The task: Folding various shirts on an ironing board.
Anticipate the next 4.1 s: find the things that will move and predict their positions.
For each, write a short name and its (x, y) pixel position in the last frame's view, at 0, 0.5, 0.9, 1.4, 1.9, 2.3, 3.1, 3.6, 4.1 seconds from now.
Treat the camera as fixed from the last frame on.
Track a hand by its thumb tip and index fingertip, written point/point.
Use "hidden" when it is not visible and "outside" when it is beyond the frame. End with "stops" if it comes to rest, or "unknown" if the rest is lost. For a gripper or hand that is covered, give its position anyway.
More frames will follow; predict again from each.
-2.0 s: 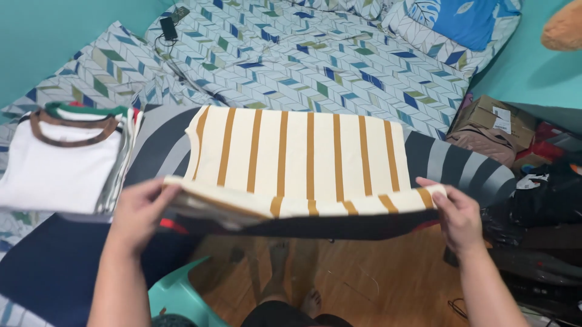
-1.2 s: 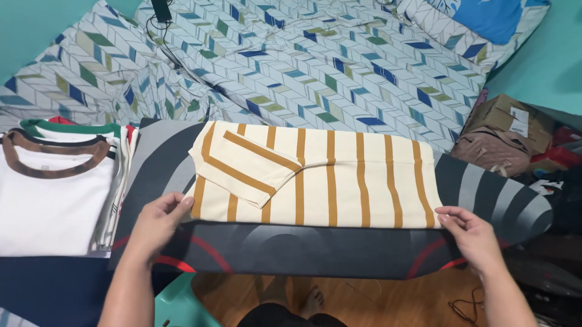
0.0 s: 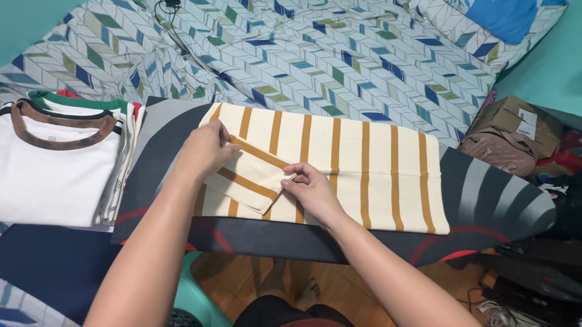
cream shirt with mustard stripes: (318, 169) (314, 170) (319, 170) (318, 169) (331, 172) (330, 174) (322, 186) (325, 182) (327, 184)
left hand: (234, 148)/(223, 139) (235, 174)/(232, 169) (256, 190)/(251, 155) (268, 186)/(245, 159) (233, 104)/(221, 96) (249, 111)/(233, 109) (233, 165)/(228, 162) (231, 181)/(231, 167) (228, 127)/(221, 131)
right hand: (283, 182)/(284, 173) (279, 180)/(279, 163) (295, 195)/(301, 165) (332, 196)/(344, 166) (422, 123)/(425, 130) (416, 107)/(415, 97) (370, 178)/(364, 174) (328, 170)/(329, 158) (434, 154)/(443, 158)

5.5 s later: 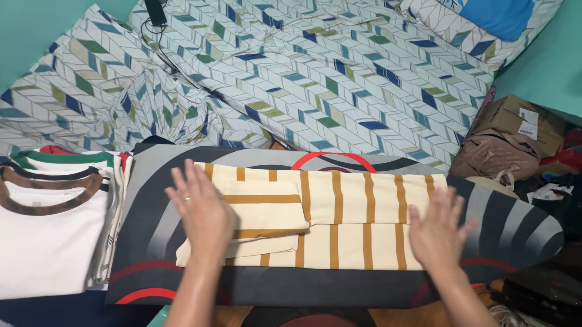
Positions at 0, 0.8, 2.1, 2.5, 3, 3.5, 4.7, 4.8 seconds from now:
cream shirt with mustard stripes: (320, 220) (317, 219) (248, 222) (245, 220) (242, 221) (242, 221) (331, 213) (328, 211)
left hand: (216, 192)/(195, 165) (184, 193)/(178, 175) (192, 205)/(178, 198) (192, 212)/(188, 199) (250, 202)/(236, 172) (254, 209)/(243, 179) (245, 197)/(248, 186) (244, 200)/(243, 186)
right hand: (402, 206)/(428, 184) (416, 211)/(406, 212) (297, 173)/(302, 173) (279, 179)/(282, 162) (267, 217)/(263, 182) (268, 224)/(273, 186) (278, 256)/(285, 222) (291, 251)/(291, 228)

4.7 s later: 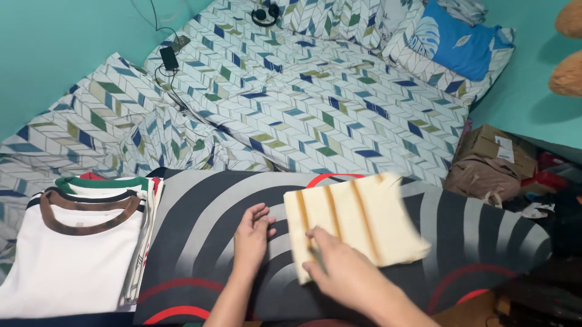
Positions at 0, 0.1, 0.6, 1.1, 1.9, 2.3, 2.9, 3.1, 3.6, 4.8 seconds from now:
cream shirt with mustard stripes: (350, 225) (347, 224) (353, 236) (354, 236) (353, 229) (355, 231) (347, 229) (353, 222) (294, 228) (141, 314)
left hand: (269, 216)/(269, 206) (269, 217)/(267, 205) (308, 200)/(304, 198) (394, 188)/(388, 180) (383, 187)/(389, 173) (324, 222)/(308, 195) (302, 239)/(280, 224) (310, 231)/(300, 230) (263, 256)/(263, 244) outside/(153, 319)
right hand: (307, 265)/(310, 235) (318, 261)/(316, 240) (394, 191)/(399, 189) (412, 220)/(413, 218) (410, 240)/(412, 218) (352, 214)/(361, 186) (388, 233)/(399, 214) (382, 217)/(386, 209) (352, 216)/(332, 212) (220, 302)/(198, 273)

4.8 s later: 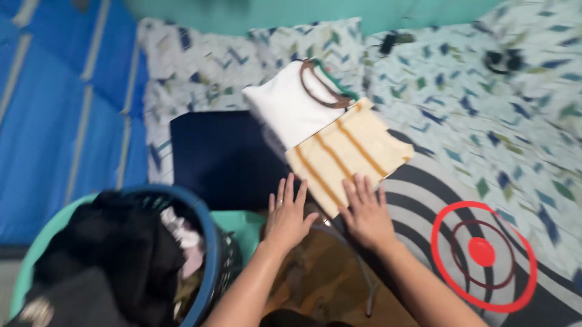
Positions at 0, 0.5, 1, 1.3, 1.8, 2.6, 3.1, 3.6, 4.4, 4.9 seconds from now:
dark gray cookie-print T-shirt: (68, 304) (68, 304) (115, 283) (176, 234) outside outside outside outside outside outside
left hand: (316, 215)/(303, 180) (107, 300)/(97, 288) (78, 284)/(88, 276) (71, 281)/(85, 258) outside outside outside outside outside (380, 215)/(396, 216)
right hand: (337, 212)/(344, 182) (215, 307)/(172, 294) outside/(92, 285) (147, 278)/(155, 251) outside outside outside outside outside outside

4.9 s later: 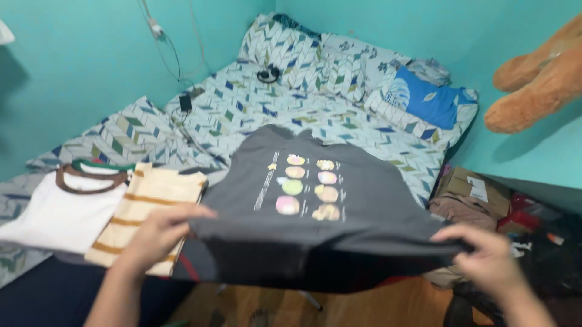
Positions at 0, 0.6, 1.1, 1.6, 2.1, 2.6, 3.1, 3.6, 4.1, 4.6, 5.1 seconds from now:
dark gray cookie-print T-shirt: (318, 200) (310, 218) (310, 208) (300, 186) (291, 179) (291, 179) (298, 186) (288, 183) (294, 197) (302, 218) (316, 233)
left hand: (195, 226)/(209, 217) (215, 249)/(219, 246) (242, 166)/(235, 171) (242, 161)/(233, 163) (258, 189)/(247, 171) (249, 184)/(244, 168) (239, 174)/(232, 175) (235, 167)/(229, 168) (235, 185)/(223, 182) (224, 231)/(211, 240) (226, 238)/(213, 242)
right hand: (456, 253)/(441, 237) (397, 271)/(392, 263) (390, 182)/(399, 182) (389, 177)/(397, 173) (354, 203)/(367, 183) (293, 197)/(294, 174) (247, 194)/(253, 169) (336, 191)/(350, 176) (382, 218)/(399, 202) (344, 250)/(356, 225) (413, 293)/(412, 281)

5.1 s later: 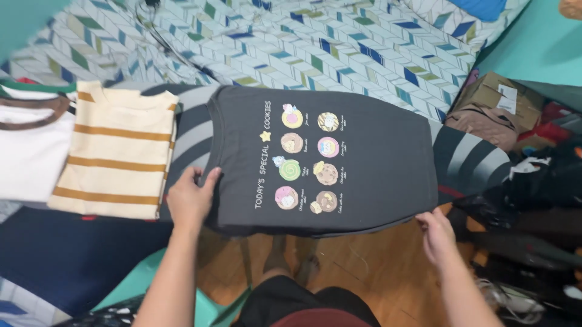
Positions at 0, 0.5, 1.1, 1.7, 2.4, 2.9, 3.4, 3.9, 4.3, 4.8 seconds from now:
dark gray cookie-print T-shirt: (320, 162) (303, 160) (304, 158) (311, 149) (313, 142) (317, 149) (318, 163) (318, 163) (318, 163) (320, 155)
left hand: (217, 172)/(201, 177) (195, 179)/(178, 178) (191, 181)/(185, 178) (192, 181)/(188, 178) (194, 171)/(192, 170) (199, 165)/(196, 157) (233, 111)/(217, 87) (242, 141)/(225, 116) (239, 190)/(233, 160) (222, 224)/(215, 221)
right hand: (419, 216)/(419, 204) (401, 220)/(415, 227) (220, 209)/(223, 170) (251, 212)/(239, 184) (243, 92)/(243, 60) (397, 116)/(416, 99) (381, 117)/(394, 97) (406, 167)/(427, 146) (394, 200)/(407, 175) (412, 216)/(410, 204)

